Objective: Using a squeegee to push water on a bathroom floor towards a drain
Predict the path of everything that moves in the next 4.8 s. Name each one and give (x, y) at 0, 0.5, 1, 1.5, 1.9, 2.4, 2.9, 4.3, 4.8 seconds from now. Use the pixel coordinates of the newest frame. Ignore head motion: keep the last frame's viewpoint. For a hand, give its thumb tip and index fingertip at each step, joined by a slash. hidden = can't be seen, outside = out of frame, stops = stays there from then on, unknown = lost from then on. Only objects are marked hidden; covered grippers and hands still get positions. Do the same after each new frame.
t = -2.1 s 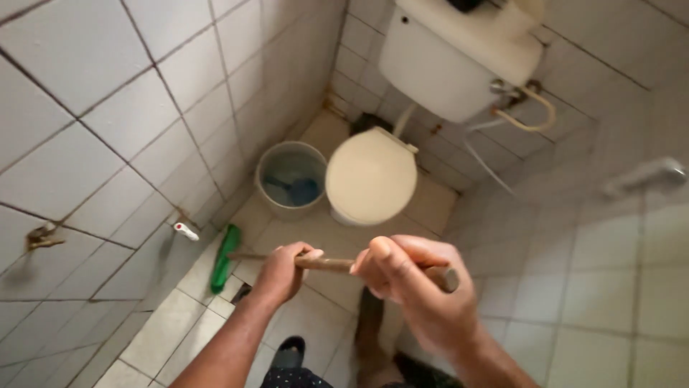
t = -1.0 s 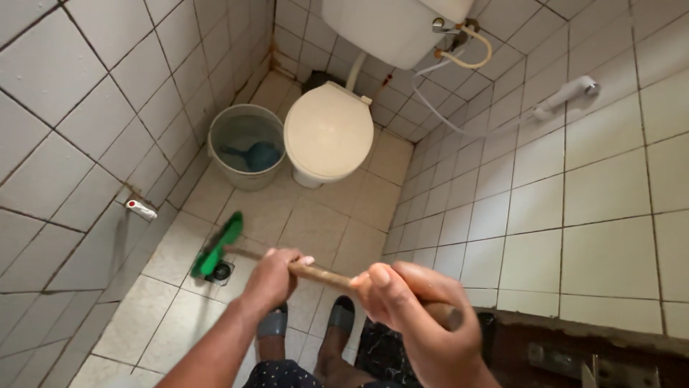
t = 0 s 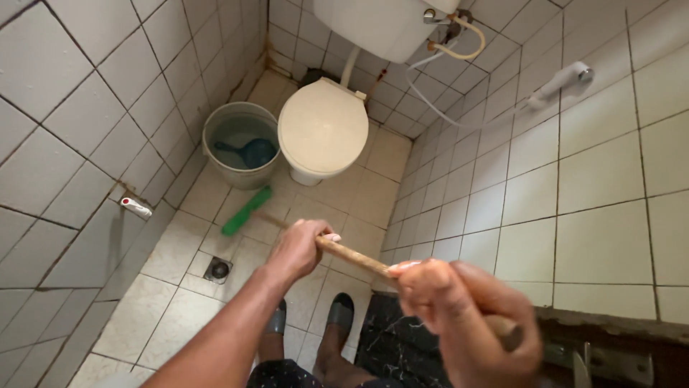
green squeegee with wooden handle: (339, 250) (339, 284) (367, 279) (385, 285) (349, 294) (296, 297) (334, 270) (339, 288) (331, 287)
left hand: (333, 237)/(333, 242) (332, 264)/(318, 286) (363, 257)/(343, 278) (375, 261)/(364, 282) (337, 266)/(324, 296) (289, 272)/(279, 290) (320, 251)/(313, 270) (320, 263)/(313, 287) (306, 279)/(310, 284)
right hand: (433, 273)/(404, 310) (423, 287)/(397, 318) (440, 303)/(416, 331) (482, 306)/(501, 370) (442, 308)/(469, 363) (356, 319)/(335, 332) (445, 282)/(468, 326) (438, 296)/(442, 344) (395, 306)/(370, 320)

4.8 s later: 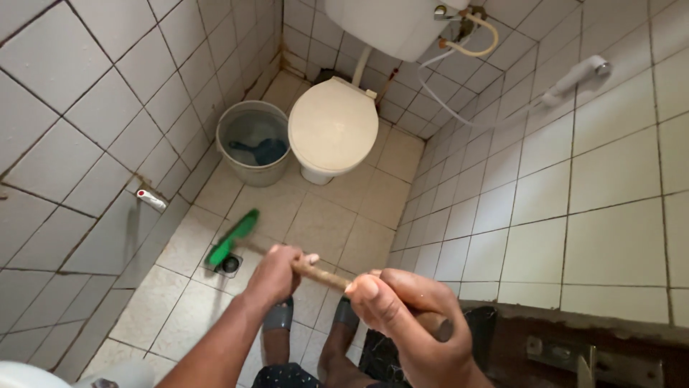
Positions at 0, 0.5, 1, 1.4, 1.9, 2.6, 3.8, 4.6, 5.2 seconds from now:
green squeegee with wooden handle: (318, 274) (296, 258) (313, 292) (292, 275) (331, 270) (347, 260) (282, 283) (275, 277) (272, 249)
left hand: (300, 269)/(305, 273) (293, 242)/(287, 251) (304, 282)/(306, 291) (287, 262)/(283, 274) (320, 248)/(319, 269) (337, 242)/(328, 258) (275, 272)/(282, 293) (269, 273)/(275, 300) (268, 238)/(272, 260)
right hand: (364, 285)/(341, 300) (359, 292)/(341, 305) (381, 300)/(357, 324) (365, 298)/(349, 317) (422, 279)/(439, 326) (448, 264)/(465, 323) (313, 216)/(343, 262) (301, 200)/(340, 240) (333, 196)/(360, 240)

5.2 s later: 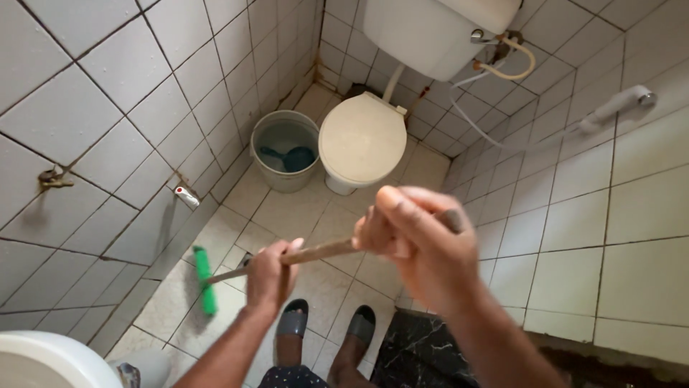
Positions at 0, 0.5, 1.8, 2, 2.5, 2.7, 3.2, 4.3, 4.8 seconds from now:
green squeegee with wooden handle: (308, 254) (302, 238) (337, 243) (334, 262) (336, 250) (347, 243) (332, 282) (348, 270) (381, 259)
left hand: (298, 244)/(300, 266) (297, 222)/(290, 225) (332, 230)/(316, 247) (321, 252)/(311, 276) (326, 235)/(316, 258) (340, 229)/(321, 255) (316, 269)/(316, 300) (332, 259)/(325, 278) (358, 253)/(355, 260)
right hand: (383, 209)/(405, 252) (333, 252)/(335, 278) (391, 235)/(379, 263) (383, 235)/(393, 277) (388, 238)/(389, 274) (405, 227)/(412, 268) (380, 231)/(399, 270) (430, 227)/(430, 279) (472, 317)/(460, 327)

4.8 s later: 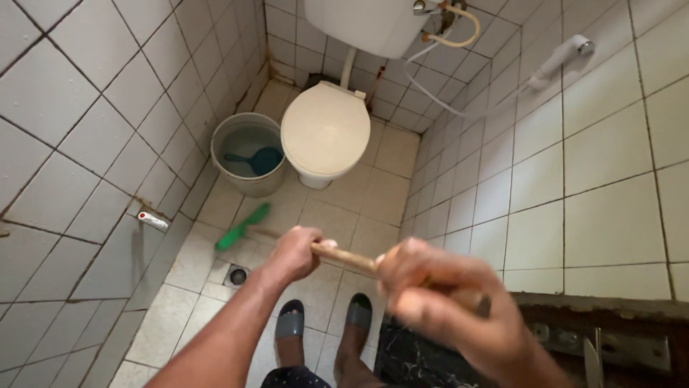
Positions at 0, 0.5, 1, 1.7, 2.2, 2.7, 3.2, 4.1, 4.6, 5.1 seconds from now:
green squeegee with wooden handle: (337, 255) (311, 292) (316, 286) (323, 289) (310, 293) (278, 304) (259, 276) (221, 299) (219, 259) (180, 253)
left hand: (325, 249)/(323, 257) (327, 273)/(301, 297) (347, 260)/(314, 275) (350, 262)/(325, 282) (318, 267)/(303, 296) (291, 271)/(281, 292) (271, 240)/(266, 253) (223, 267)/(237, 285) (235, 257)/(238, 261) (207, 243)/(225, 260)
right hand: (399, 310)/(392, 321) (323, 320)/(347, 371) (277, 369)/(326, 386) (277, 380)/outside (347, 319)/(382, 370) (270, 373)/outside (248, 380)/outside (203, 295)/(237, 328) (184, 230)/(227, 271) (86, 181)/(159, 210)

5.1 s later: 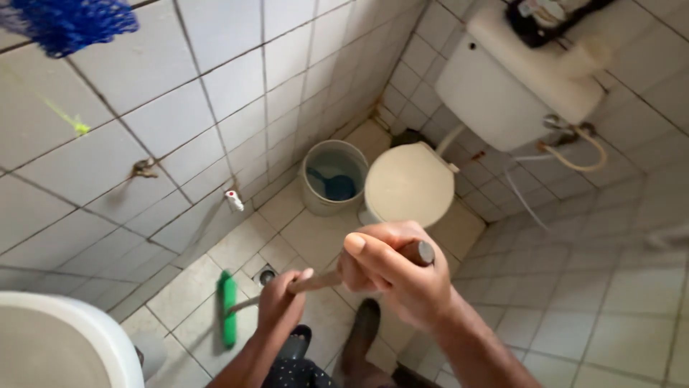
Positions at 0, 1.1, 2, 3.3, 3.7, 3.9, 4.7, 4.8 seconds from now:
green squeegee with wooden handle: (314, 282) (396, 200) (342, 226) (402, 202) (453, 211) (494, 203) (387, 206) (376, 207)
left hand: (308, 268)/(310, 286) (361, 220)/(362, 222) (316, 232)/(316, 240) (369, 211)/(367, 211) (419, 219)/(417, 223) (462, 213)/(452, 228) (366, 211)/(367, 225) (349, 209)/(350, 223)
right hand: (352, 237)/(389, 280) (467, 139)/(466, 170) (393, 168)/(408, 196) (495, 142)/(487, 181) (563, 153)/(557, 191) (649, 121)/(657, 169) (434, 149)/(469, 171) (425, 149)/(462, 168)

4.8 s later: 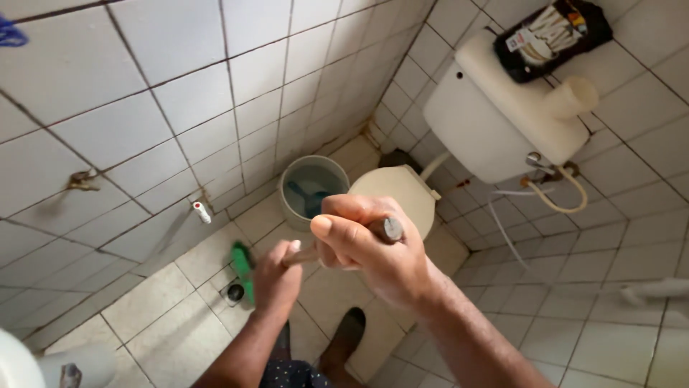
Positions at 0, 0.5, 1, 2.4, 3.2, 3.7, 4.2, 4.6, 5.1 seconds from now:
green squeegee with wooden handle: (304, 255) (285, 223) (276, 293) (320, 209) (264, 258) (240, 319) (204, 319) (214, 329) outside
left hand: (295, 244)/(296, 258) (289, 221)/(297, 225) (269, 298)/(276, 297) (294, 233)/(300, 231) (251, 267)/(255, 268) (234, 335)/(233, 345) (208, 310)/(218, 299) (213, 329)/(222, 333) (197, 385)/(212, 379)
right hand: (316, 222)/(366, 245) (286, 128)/(313, 216) (303, 242)/(334, 297) (371, 131)/(390, 165) (278, 201)/(312, 229) (226, 276)/(271, 304) (166, 317)/(222, 341) (203, 307)/(260, 332) outside

